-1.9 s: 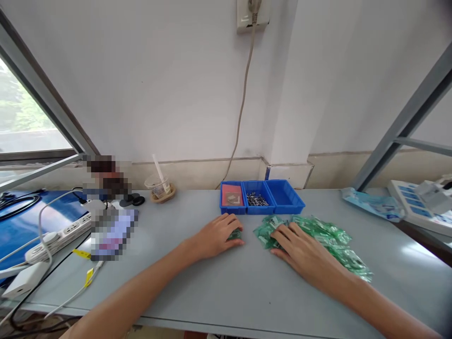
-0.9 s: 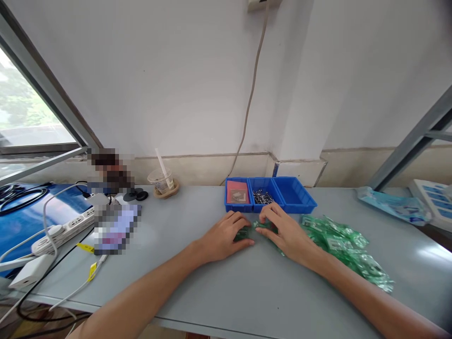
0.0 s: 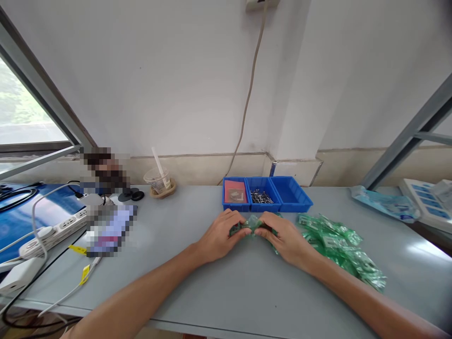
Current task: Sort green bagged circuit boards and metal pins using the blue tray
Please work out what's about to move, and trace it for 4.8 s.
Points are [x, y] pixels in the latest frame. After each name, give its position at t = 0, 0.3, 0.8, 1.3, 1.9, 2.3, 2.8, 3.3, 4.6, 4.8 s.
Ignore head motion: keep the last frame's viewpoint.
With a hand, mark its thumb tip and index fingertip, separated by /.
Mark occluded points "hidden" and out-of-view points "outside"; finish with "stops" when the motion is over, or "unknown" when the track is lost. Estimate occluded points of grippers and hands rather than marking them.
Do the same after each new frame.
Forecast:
left hand: [250, 231]/[244, 232] [250, 228]/[243, 232] [249, 226]/[242, 231] [250, 228]/[243, 231] [249, 226]/[236, 232] [248, 225]/[237, 233] [248, 225]/[237, 233] [248, 225]/[240, 234] [241, 223]/[250, 214] [244, 228]/[251, 216]
right hand: [256, 227]/[263, 235] [259, 226]/[264, 233] [257, 225]/[256, 225] [259, 221]/[264, 230] [258, 223]/[267, 233] [256, 226]/[262, 233] [256, 228]/[266, 236] [259, 224]/[262, 232] [260, 220]/[262, 225] [260, 220]/[262, 215]

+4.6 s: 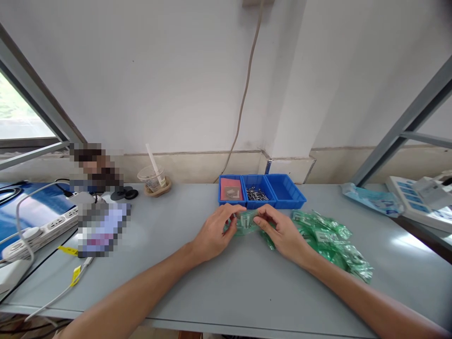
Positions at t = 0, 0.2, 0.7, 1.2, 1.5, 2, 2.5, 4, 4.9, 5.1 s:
green bagged circuit board: [246, 222] [247, 223] [245, 218] [247, 218] [249, 215] [293, 185] [284, 196] stops
green bagged circuit board: hidden hidden hidden hidden [274, 236] [274, 236] [274, 236] [264, 219] [257, 218] [256, 219]
bunch of metal pins: hidden hidden hidden hidden hidden [293, 231] [293, 231] hidden [253, 239] [251, 238]
left hand: [237, 220]/[246, 211] [240, 225]/[247, 213] [242, 221]/[240, 227] [239, 216]/[239, 226] [240, 219]/[238, 224] [242, 225]/[239, 227] [239, 223]/[242, 216] [245, 234]/[245, 224] [251, 247]/[253, 234] [249, 244]/[250, 234]
right hand: [256, 216]/[258, 221] [256, 217]/[258, 212] [255, 221]/[253, 219] [262, 220]/[252, 219] [264, 213]/[260, 211] [302, 181]/[303, 182] [281, 211]/[284, 216] [274, 226]/[281, 234] [257, 239]/[259, 241] [257, 240]/[258, 243]

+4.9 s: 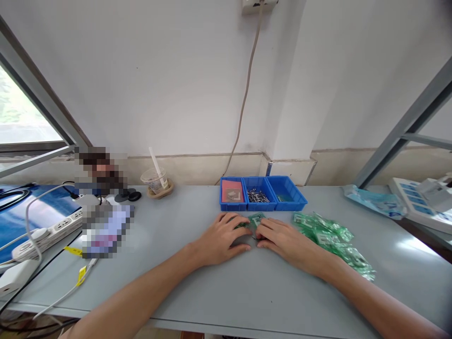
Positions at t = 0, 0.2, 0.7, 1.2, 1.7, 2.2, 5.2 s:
bunch of metal pins: [253, 241] [252, 240] [252, 241] [259, 241] [260, 241] [254, 244] [266, 248]
left hand: [251, 249]/[254, 236] [249, 246]/[251, 236] [252, 250]/[249, 240] [253, 250]/[249, 239] [253, 250]/[250, 237] [254, 251]/[249, 239] [256, 249]/[269, 244]
right hand: [258, 241]/[259, 243] [258, 242]/[258, 245] [258, 243]/[261, 245] [260, 246]/[263, 239] [263, 244]/[268, 244] [258, 245]/[264, 247] [349, 298]/[317, 273]

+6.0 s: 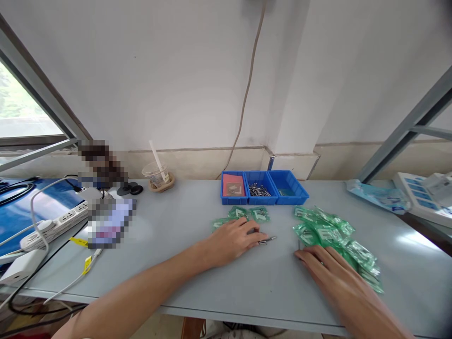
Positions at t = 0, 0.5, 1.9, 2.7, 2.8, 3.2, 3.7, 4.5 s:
bunch of metal pins: [266, 240] [262, 241] [256, 238] stops
left hand: [257, 243]/[268, 238] [256, 244]/[262, 239] [259, 245]/[259, 235] [258, 244]/[260, 237] [259, 244]/[260, 237] [259, 244]/[260, 237] [259, 244]/[257, 235] [258, 244]/[261, 237]
right hand: [324, 281]/[295, 258] [283, 245]/[283, 247] [269, 237]/[273, 240] [270, 232]/[272, 238] [270, 229]/[274, 236] [267, 229]/[268, 234] [266, 231]/[267, 235] [272, 211]/[269, 208]

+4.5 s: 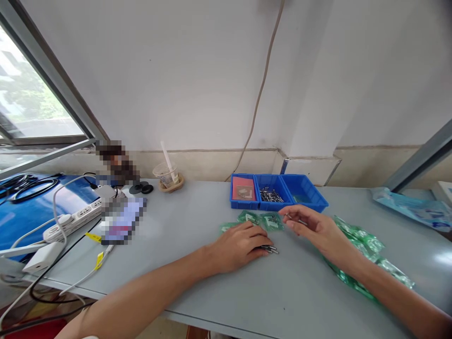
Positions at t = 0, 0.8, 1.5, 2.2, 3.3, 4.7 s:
metal pin: [286, 217] [290, 214] [290, 213] [298, 203] [297, 203] [286, 210]
left hand: [270, 255]/[273, 247] [265, 250]/[280, 254] [262, 250]/[278, 255] [268, 255]/[272, 254] [268, 255]/[272, 251] [266, 252]/[267, 241]
right hand: [287, 219]/[282, 216] [289, 214]/[286, 222] [288, 214]/[286, 223] [298, 204]/[287, 203] [299, 206]/[295, 212] [291, 213]/[293, 217]

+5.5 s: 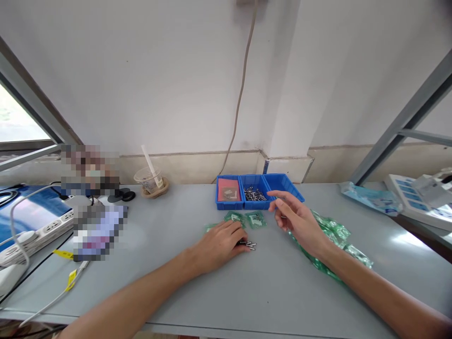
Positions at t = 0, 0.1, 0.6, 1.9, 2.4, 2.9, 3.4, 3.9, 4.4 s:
metal pin: hidden hidden [255, 243] [270, 208] [267, 208] stops
left hand: [250, 250]/[244, 243] [250, 249]/[244, 244] [250, 248]/[243, 243] [249, 247]/[244, 242] [246, 245]/[248, 242] [238, 237]/[248, 238] stops
right hand: [276, 200]/[268, 199] [268, 210]/[265, 210] [259, 245]/[260, 245] [272, 206]/[270, 209] [269, 210]/[268, 207] [271, 207]/[268, 213] [270, 207]/[267, 211] [268, 210]/[268, 212] [270, 209]/[266, 215]

